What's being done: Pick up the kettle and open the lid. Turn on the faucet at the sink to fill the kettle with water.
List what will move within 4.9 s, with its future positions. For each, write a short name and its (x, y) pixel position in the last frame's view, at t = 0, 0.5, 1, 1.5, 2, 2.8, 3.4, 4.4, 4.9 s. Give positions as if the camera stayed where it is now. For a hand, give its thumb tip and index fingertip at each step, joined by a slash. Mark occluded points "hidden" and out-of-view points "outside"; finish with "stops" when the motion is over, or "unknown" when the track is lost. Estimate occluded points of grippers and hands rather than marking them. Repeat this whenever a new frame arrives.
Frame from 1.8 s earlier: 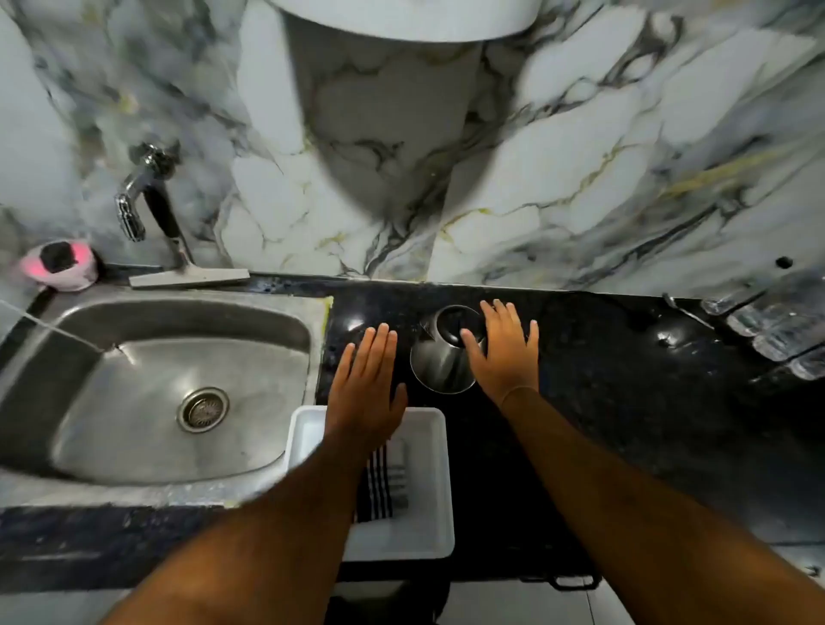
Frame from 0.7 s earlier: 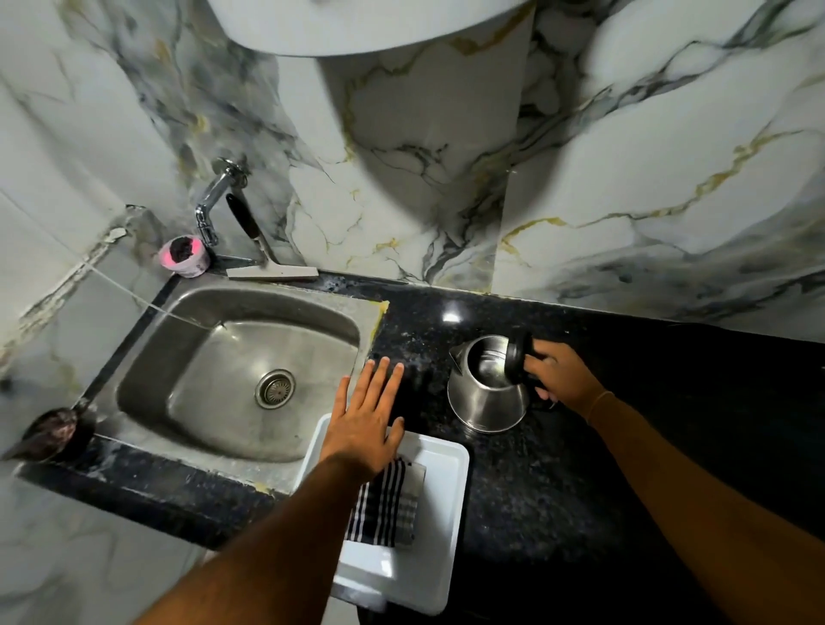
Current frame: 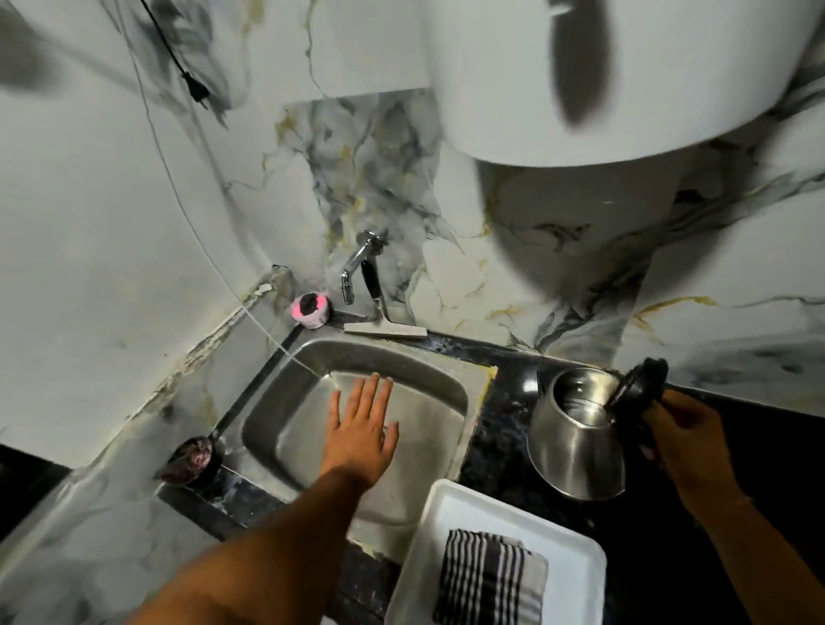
steel kettle with black lid: (580, 433) (372, 388) (319, 337) (344, 340) (333, 338) (334, 338) (331, 335) (335, 340) (406, 386)
left hand: (395, 421)/(386, 379) (352, 288)/(341, 303) (356, 296)/(334, 299) (346, 295)/(341, 299) (350, 299)/(357, 297) (346, 300)/(359, 290) (349, 304)/(362, 298) (357, 291)/(345, 292) (391, 390)/(399, 363)
right hand: (628, 397)/(632, 417) (424, 362)/(422, 363) (352, 313)/(371, 324) (385, 329)/(389, 331) (363, 320)/(381, 332) (363, 320)/(381, 333) (360, 318)/(379, 333) (365, 322)/(378, 334) (463, 379)/(476, 396)

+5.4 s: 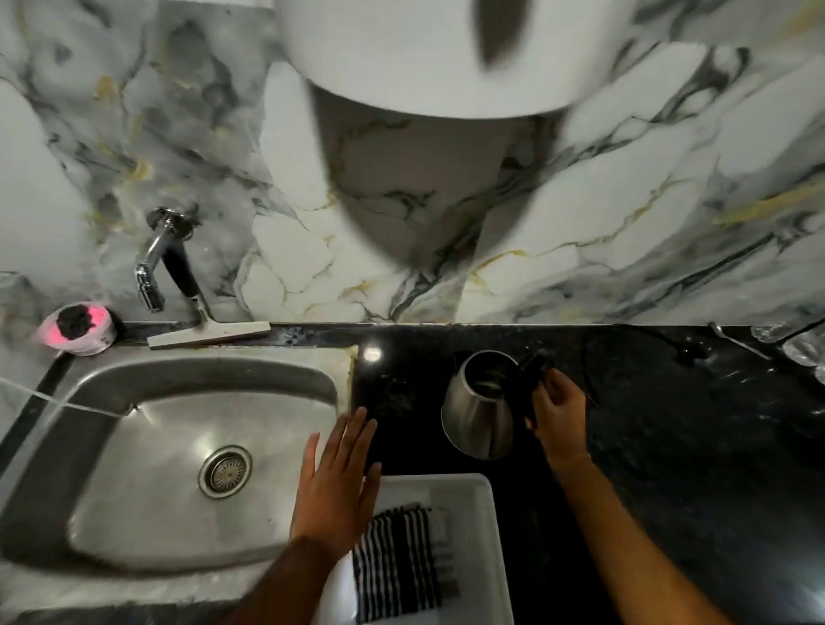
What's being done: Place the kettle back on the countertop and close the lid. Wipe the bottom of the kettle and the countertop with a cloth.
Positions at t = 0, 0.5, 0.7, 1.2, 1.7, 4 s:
steel kettle with black lid: (482, 405) (494, 402) stops
black and white striped cloth: (404, 562) (404, 562) (404, 562) (404, 562) (413, 554) (486, 453)
left hand: (376, 463)/(370, 419) (387, 481)/(379, 435) (395, 487)/(388, 444) (421, 471)/(415, 434) (414, 547)/(394, 499) (479, 432)/(486, 420)
right hand: (527, 376)/(537, 401) (527, 374)/(531, 384) (535, 377)/(532, 379) (508, 383)/(519, 369) (496, 387)/(512, 377) (491, 376)/(482, 354)

